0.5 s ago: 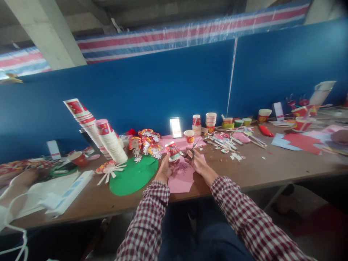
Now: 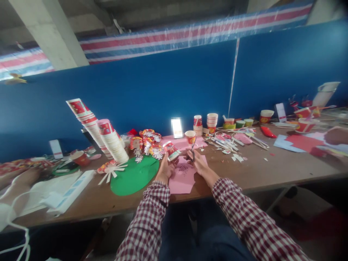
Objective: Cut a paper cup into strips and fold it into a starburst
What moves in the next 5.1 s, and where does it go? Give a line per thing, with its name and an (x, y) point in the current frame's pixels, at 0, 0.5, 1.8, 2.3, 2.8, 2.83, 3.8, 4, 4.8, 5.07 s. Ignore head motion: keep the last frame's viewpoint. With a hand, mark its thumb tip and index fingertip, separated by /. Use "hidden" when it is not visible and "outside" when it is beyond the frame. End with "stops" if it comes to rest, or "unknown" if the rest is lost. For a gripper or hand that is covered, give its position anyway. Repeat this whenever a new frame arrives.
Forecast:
dark-handled scissors: (193, 152) (191, 167) (187, 163) (195, 165) (191, 159) (189, 160) (188, 154) stops
cut pink paper sheet with drawing: (184, 175) (189, 177) (211, 162) (215, 162) (215, 159) stops
right hand: (188, 152)/(186, 151) (184, 167)/(185, 160) (180, 165)/(184, 159) (192, 171)/(190, 161) (188, 167)/(187, 155) (187, 168)/(185, 156) (185, 157)/(184, 154) (186, 155)/(183, 154) stops

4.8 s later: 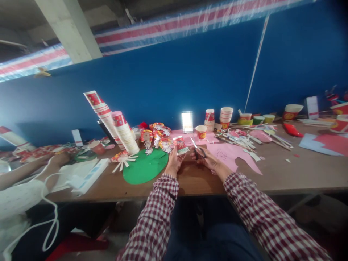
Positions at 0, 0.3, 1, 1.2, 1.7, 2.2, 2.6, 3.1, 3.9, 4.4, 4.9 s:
red and white paper cup: (181, 146) (181, 146) (180, 145) (179, 145) (173, 144) (173, 144) (175, 144) (178, 144) stops
dark-handled scissors: (197, 149) (197, 149) (197, 149) (196, 153) (193, 163) stops
left hand: (176, 146)/(179, 146) (176, 146)/(180, 146) (176, 146)/(179, 145) (174, 146)/(178, 145) (169, 146)/(173, 145) (169, 145)/(174, 144) (172, 145)/(175, 143) (175, 146)/(177, 144) stops
right hand: (196, 149)/(192, 149) (197, 149)/(192, 149) (196, 151)/(192, 150) (193, 154)/(190, 152) (188, 165)/(186, 161) (187, 164)/(186, 163) (187, 164)/(185, 162) (188, 163)/(185, 160) (187, 162)/(185, 160) (188, 162)/(186, 162) (188, 162)/(187, 162)

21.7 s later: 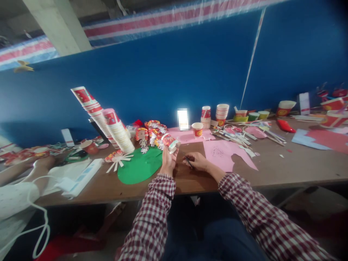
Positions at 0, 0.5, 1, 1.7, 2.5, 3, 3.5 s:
red and white paper cup: (171, 143) (174, 142) (176, 143) (176, 143) (176, 143) (178, 143) (179, 144)
left hand: (166, 144)/(171, 142) (170, 144)/(170, 141) (171, 145)/(170, 142) (171, 145)/(170, 142) (171, 145)/(171, 142) (174, 144)/(169, 140) (175, 145)/(170, 140)

